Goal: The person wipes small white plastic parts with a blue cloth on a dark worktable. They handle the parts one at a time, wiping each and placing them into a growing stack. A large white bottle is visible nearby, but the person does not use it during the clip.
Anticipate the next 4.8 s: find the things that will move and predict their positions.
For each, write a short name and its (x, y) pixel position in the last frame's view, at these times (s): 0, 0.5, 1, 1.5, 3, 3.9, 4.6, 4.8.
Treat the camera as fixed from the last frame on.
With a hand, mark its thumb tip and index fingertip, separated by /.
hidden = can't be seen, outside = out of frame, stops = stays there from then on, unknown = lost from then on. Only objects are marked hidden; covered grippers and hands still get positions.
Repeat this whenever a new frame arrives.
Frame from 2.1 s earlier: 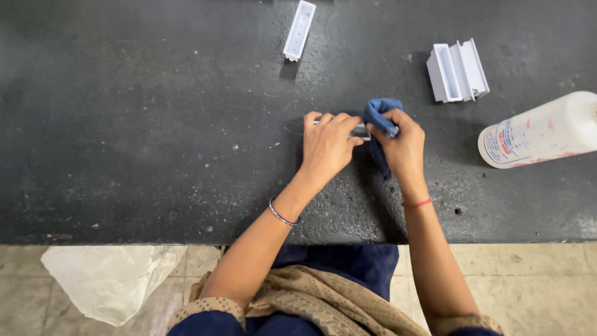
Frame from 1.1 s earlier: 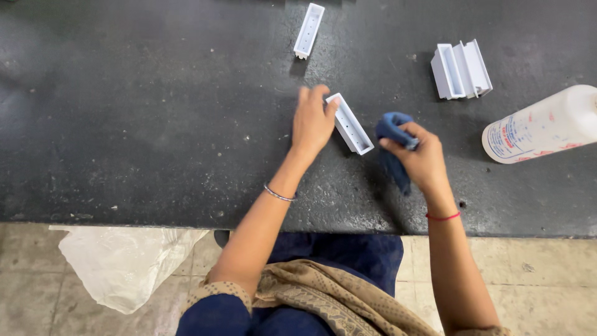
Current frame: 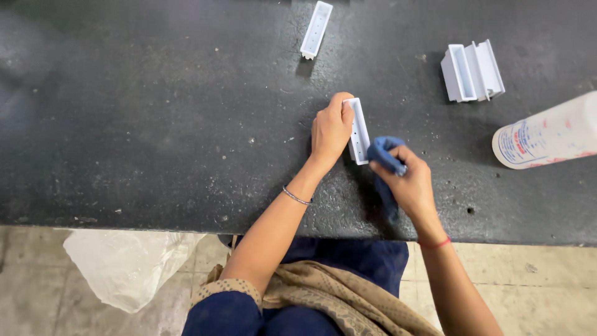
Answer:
blue cloth: (385, 163) (418, 169) (401, 142) (402, 127) (379, 189) (367, 207) (370, 206) (368, 212)
white rectangular plastic part: (356, 132) (363, 133) (355, 137) (357, 135) (370, 131) stops
left hand: (349, 101)/(348, 95) (371, 143)/(378, 114) (381, 149)/(382, 127) (383, 143)/(384, 123) (335, 94)/(356, 105) (360, 116)/(361, 99) (372, 127)/(372, 107) (374, 126)/(374, 105)
right hand: (374, 166)/(384, 165) (408, 165)/(415, 166) (393, 142)/(401, 138) (391, 130)/(401, 127) (375, 206)/(381, 150) (360, 226)/(359, 168) (364, 229)/(366, 172) (363, 234)/(358, 186)

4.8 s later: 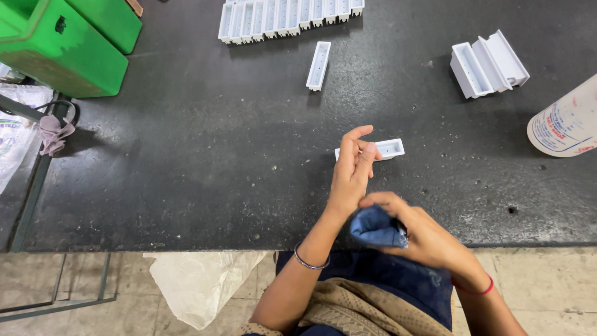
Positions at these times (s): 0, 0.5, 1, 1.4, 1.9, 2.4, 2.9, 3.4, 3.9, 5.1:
blue cloth: (377, 228) (380, 226) (485, 175) (454, 114) (437, 104) (423, 104) (415, 110) (415, 111) stops
white rectangular plastic part: (369, 151) (369, 151) (369, 151) (373, 152) (352, 75) (337, 63) (346, 55) outside outside outside
white rectangular plastic part: (318, 65) (318, 65) (318, 65) (318, 65) (318, 65) (323, 61) (332, 53) outside outside outside
left hand: (371, 147)/(371, 128) (362, 142)/(353, 124) (311, 141)/(313, 153) (355, 169)/(358, 158) (351, 88)/(350, 88) (343, 86)/(337, 61) (344, 82)/(347, 57) (402, 4)/outside outside outside
right hand: (377, 251)/(363, 204) (380, 246)/(367, 180) (467, 170)/(491, 130) (442, 107)/(464, 79) (424, 101)/(445, 73) (410, 103)/(427, 74) (403, 106)/(417, 79) (404, 109)/(416, 82) (401, 110)/(413, 84) (398, 112)/(410, 86)

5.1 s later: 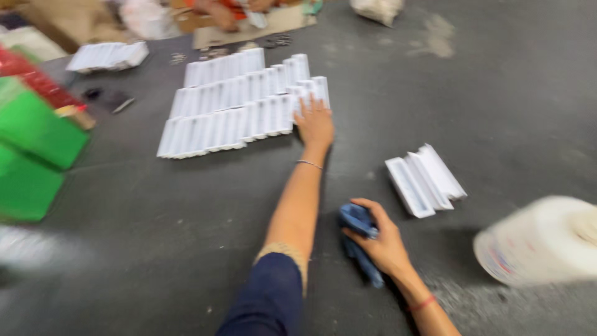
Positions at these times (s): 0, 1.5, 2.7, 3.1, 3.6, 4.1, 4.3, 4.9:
blue cloth: (359, 233) (402, 259) (385, 233) (441, 213) (403, 234) (335, 303) (349, 323) outside
white rectangular plastic part: (409, 188) (279, 267) (235, 283) (236, 288) (236, 288) (236, 288) (237, 286) (252, 335)
white rectangular plastic part: (429, 182) (294, 255) (278, 275) stops
white rectangular plastic part: (444, 173) (444, 173) (444, 173) (436, 172) (388, 199) (307, 246) stops
left hand: (332, 101)/(322, 85) (281, 263)/(287, 262) (232, 280)/(216, 258) (219, 268)/(199, 247) (216, 231)/(209, 219) (218, 235)/(217, 229) (236, 241)/(235, 237) (224, 299)/(223, 289)
right hand: (345, 232)/(354, 203) (388, 264)/(369, 224) (373, 224)/(370, 191) (435, 195)/(448, 183) (392, 229)/(412, 214) (326, 302)/(326, 266) (336, 322)/(340, 281) outside/(315, 330)

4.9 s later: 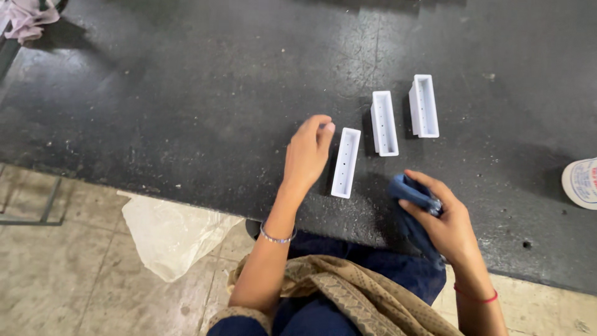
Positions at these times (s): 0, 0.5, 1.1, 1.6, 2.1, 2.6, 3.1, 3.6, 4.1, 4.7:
blue cloth: (415, 207) (352, 142) (348, 138) (359, 224) (397, 194) (376, 177) (363, 194) (347, 139) (345, 217) (441, 227)
white rectangular plastic part: (345, 162) (335, 172) (334, 172) (334, 172) (336, 183) (333, 178) (351, 171) (335, 176) (331, 174) (322, 123)
left hand: (332, 124)/(327, 117) (331, 170)/(325, 148) (328, 171)/(325, 144) (336, 170)/(321, 145) (350, 199)/(352, 171) (345, 196)/(351, 174) (338, 178)/(336, 154) (326, 188)/(325, 164) (323, 184)/(321, 161) (332, 155)/(334, 127)
right hand: (403, 203)/(410, 172) (348, 149)/(350, 134) (350, 154)/(347, 137) (356, 240)/(355, 227) (382, 198)/(390, 185) (369, 186)/(373, 175) (357, 207)/(359, 193) (353, 157)/(348, 144) (345, 232)/(344, 221) (435, 214)/(436, 210)

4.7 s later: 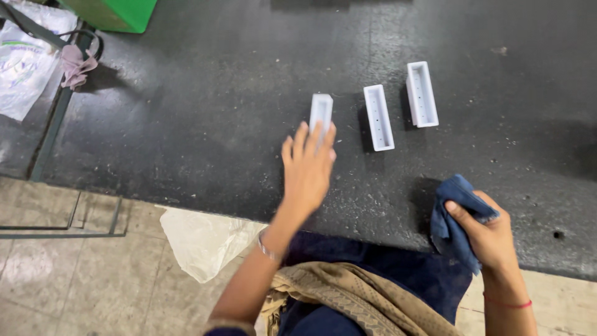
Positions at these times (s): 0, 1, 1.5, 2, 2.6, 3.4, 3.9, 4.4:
blue cloth: (457, 219) (423, 195) (395, 150) (390, 164) (449, 206) (440, 178) (400, 200) (381, 146)
white rectangular plastic part: (320, 123) (291, 64) stops
white rectangular plastic part: (379, 118) (382, 152) (378, 149) (379, 150) (381, 167) (384, 174) (377, 167) (377, 168)
left hand: (331, 154)/(330, 127) (393, 123)/(389, 120) (388, 119)/(383, 119) (386, 119)/(381, 118) (383, 181)/(393, 161) (390, 187)/(396, 149) (366, 145)/(365, 138) (363, 138)/(365, 130)
right hand: (449, 206)/(451, 201) (415, 182)/(419, 179) (384, 151)/(395, 145) (390, 172)/(387, 157) (438, 200)/(454, 181) (433, 165)/(442, 149) (412, 207)/(400, 180) (386, 146)/(384, 132)

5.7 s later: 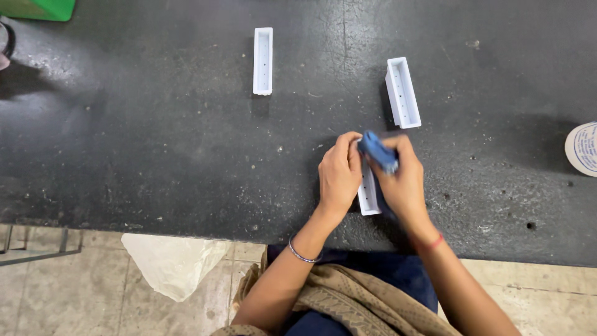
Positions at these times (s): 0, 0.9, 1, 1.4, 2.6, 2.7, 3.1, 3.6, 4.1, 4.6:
blue cloth: (379, 154) (391, 218) (406, 224) (427, 252) (453, 248) (453, 244) (443, 234) (383, 147) (372, 181) (371, 182)
left hand: (355, 143)/(356, 136) (355, 140)/(358, 132) (347, 141)/(342, 126) (414, 234)/(416, 207) (459, 250)/(453, 201) (463, 245)/(458, 206) (431, 224)/(433, 203) (390, 209)/(345, 163) (373, 202)/(346, 161) (370, 201)/(345, 160)
right hand: (370, 156)/(381, 147) (381, 219)/(389, 210) (393, 227)/(400, 213) (427, 218)/(405, 212) (477, 220)/(459, 216) (476, 217)/(460, 209) (436, 220)/(443, 197) (392, 161)/(377, 141) (392, 195)/(370, 173) (387, 193)/(368, 174)

